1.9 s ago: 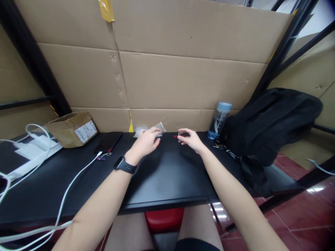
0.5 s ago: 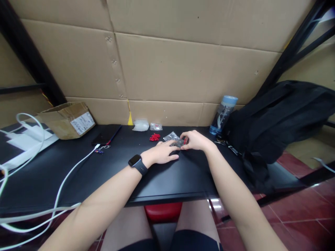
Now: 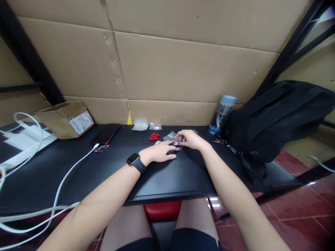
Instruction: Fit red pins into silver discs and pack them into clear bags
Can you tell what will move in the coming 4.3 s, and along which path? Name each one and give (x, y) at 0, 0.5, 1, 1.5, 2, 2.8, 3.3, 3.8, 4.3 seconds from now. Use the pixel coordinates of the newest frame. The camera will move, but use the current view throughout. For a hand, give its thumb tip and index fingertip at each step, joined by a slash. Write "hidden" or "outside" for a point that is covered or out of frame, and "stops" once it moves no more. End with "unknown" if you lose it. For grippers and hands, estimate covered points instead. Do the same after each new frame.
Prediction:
clear plastic bag: (172, 139) (171, 141) (173, 142) (172, 138) (171, 139) (171, 144) (170, 140) (164, 127) (167, 127)
pair of silver discs with red pins: (180, 139) (176, 138) (173, 140) (172, 138) (172, 139) (171, 144) (170, 140) (164, 127) (167, 127)
left hand: (176, 157)/(180, 150) (169, 153)/(173, 152) (168, 144)/(167, 145) (167, 140)/(164, 142) (166, 142)/(171, 133) (166, 143)/(170, 137) (148, 127)/(151, 126) (149, 135)/(152, 133) (150, 140)/(150, 139)
right hand: (181, 144)/(177, 139) (175, 142)/(173, 138) (178, 142)/(177, 141) (177, 139)/(175, 132) (176, 141)/(172, 138) (177, 149)/(175, 144) (175, 148)/(170, 144) (169, 134)/(166, 129) (191, 136)/(189, 131)

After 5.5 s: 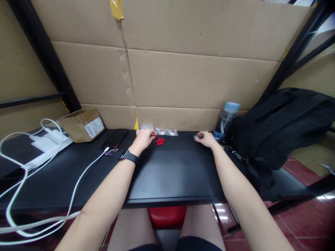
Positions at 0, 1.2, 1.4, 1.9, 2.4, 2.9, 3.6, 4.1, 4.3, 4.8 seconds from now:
silver disc: (197, 138) (172, 133) (171, 133) (172, 135) (173, 145) (177, 152) stops
silver disc: hidden (198, 138) (198, 138) (198, 138) (198, 138) (195, 136) (197, 137) (176, 132) (174, 133) (173, 134)
red pin: (154, 136) (167, 135) (170, 135) (172, 136) (175, 144) (179, 151) stops
red pin: hidden hidden hidden hidden hidden hidden (160, 139) (172, 135) stops
left hand: (154, 137)/(156, 136) (169, 135)/(170, 135) (169, 135)/(171, 135) (170, 134)/(172, 135) (169, 140)/(171, 135) (158, 141)/(160, 141) (161, 138)/(161, 139) (172, 136)/(172, 137) (172, 136)/(173, 135) (175, 134)/(172, 133)
right hand: (196, 140)/(196, 137) (171, 141)/(173, 131) (171, 138)/(174, 135) (174, 137)/(174, 140) (176, 141)/(177, 143) (192, 139)/(191, 136) (196, 138)/(196, 136) (178, 137)/(178, 129) (175, 139)/(175, 130) (174, 140)/(174, 130)

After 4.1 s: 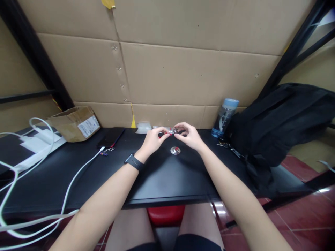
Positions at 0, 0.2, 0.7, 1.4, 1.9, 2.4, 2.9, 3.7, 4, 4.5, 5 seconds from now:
right hand: (176, 135)/(176, 128) (173, 138)/(172, 128) (171, 139)/(171, 129) (171, 138)/(172, 129) (170, 135)/(172, 131) (175, 133)/(174, 131) (172, 138)/(174, 131) (171, 137)/(174, 131) (174, 133)/(174, 129) (173, 134)/(174, 129) (170, 138)/(172, 133)

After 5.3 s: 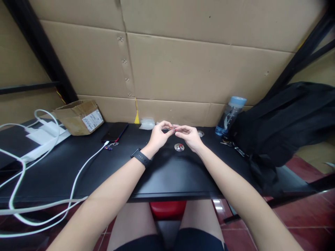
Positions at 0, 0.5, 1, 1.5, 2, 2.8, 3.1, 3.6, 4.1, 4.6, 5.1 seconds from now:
silver disc: (179, 147) (179, 147) (179, 147) (179, 147) (179, 147) (179, 147) (179, 146) (178, 132) (176, 132) (183, 131) (184, 130)
silver disc: (175, 129) (176, 130) (175, 131) (177, 129) (178, 128) (175, 137) (173, 135) (174, 132) (174, 132) (181, 130) (182, 130)
red pin: (181, 147) (181, 147) (181, 147) (181, 147) (181, 147) (181, 147) (180, 142) (178, 132) (181, 131) (184, 131) (185, 131)
red pin: (176, 131) (176, 132) (176, 131) (175, 130) (175, 130) (172, 134) (172, 136) hidden hidden hidden hidden
left hand: (175, 130)/(172, 128) (178, 132)/(170, 127) (176, 133)/(172, 129) (180, 133)/(178, 127) (178, 136)/(174, 128) (174, 136)/(173, 136) (170, 134)/(171, 135) (174, 133)/(172, 133) (174, 134)/(173, 134) (153, 130)/(152, 129) (146, 129)/(147, 130)
right hand: (176, 135)/(177, 130) (178, 133)/(177, 133) (176, 132)/(176, 134) (180, 129)/(180, 133) (182, 128)/(182, 131) (176, 137)/(177, 135) (181, 144)/(181, 145) (177, 131)/(178, 132) (176, 135)/(174, 129) (179, 136)/(179, 128) (180, 135)/(180, 127)

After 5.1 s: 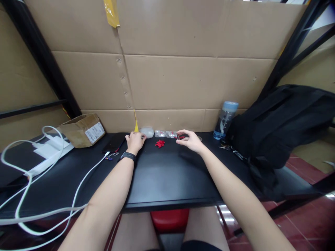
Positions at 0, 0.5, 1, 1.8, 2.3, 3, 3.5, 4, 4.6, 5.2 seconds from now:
silver disc: (181, 137) (181, 137) (182, 135) (187, 131) (188, 138) (188, 148) (187, 146) (185, 145) (181, 144) (180, 147)
silver disc: (179, 137) (179, 137) (180, 135) (185, 131) (185, 138) (187, 148) (186, 146) (184, 145) (180, 144) (179, 147)
clear plastic bag: hidden hidden (142, 133) (179, 149) (181, 150) (179, 145) (177, 146) (178, 146) (178, 147) (181, 150)
red pin: (182, 137) (182, 138) (183, 135) (188, 131) (189, 137) (189, 148) (188, 146) (186, 146) hidden hidden
left hand: (145, 138)/(146, 139) (147, 138)/(147, 138) (144, 133)/(144, 134) (175, 161)/(179, 163) (176, 160)/(183, 155) (178, 164)/(184, 158) (179, 165)/(184, 157) (180, 164)/(185, 157) (180, 165)/(185, 158) (175, 158)/(178, 154)
right hand: (176, 142)/(176, 134) (177, 142)/(177, 134) (178, 139)/(179, 132) (183, 136)/(184, 128) (186, 145)/(182, 135) (189, 158)/(184, 151) (185, 155)/(183, 147) (184, 153)/(182, 146) (181, 148)/(178, 142) (185, 152)/(182, 150)

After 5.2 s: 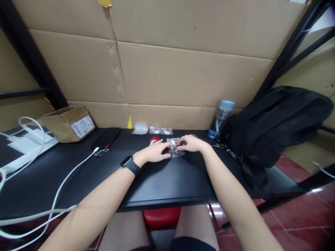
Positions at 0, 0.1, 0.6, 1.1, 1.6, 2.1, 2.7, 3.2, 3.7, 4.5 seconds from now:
silver disc: (175, 144) (175, 144) (175, 143) (173, 142) (172, 146) (175, 148) (178, 133) stops
silver disc: (174, 144) (174, 144) (174, 143) (172, 142) (172, 146) (175, 148) (177, 133) stops
clear plastic bag: (175, 147) (175, 147) (174, 144) (173, 142) (172, 146) (175, 148) (178, 133) stops
left hand: (170, 156)/(172, 152) (167, 153)/(171, 148) (170, 146)/(170, 147) (168, 145)/(166, 147) (169, 144)/(169, 142) (169, 149)/(169, 141) (154, 136)/(156, 131) (154, 144)/(153, 144) (155, 143)/(155, 144) (158, 140)/(159, 142)
right hand: (180, 149)/(177, 147) (184, 148)/(178, 149) (182, 150)/(178, 146) (178, 144)/(180, 147) (176, 151)/(172, 145) (177, 149)/(175, 144) (183, 138)/(177, 136) (190, 139)/(190, 134) (192, 140)/(192, 135) (185, 136)/(186, 132)

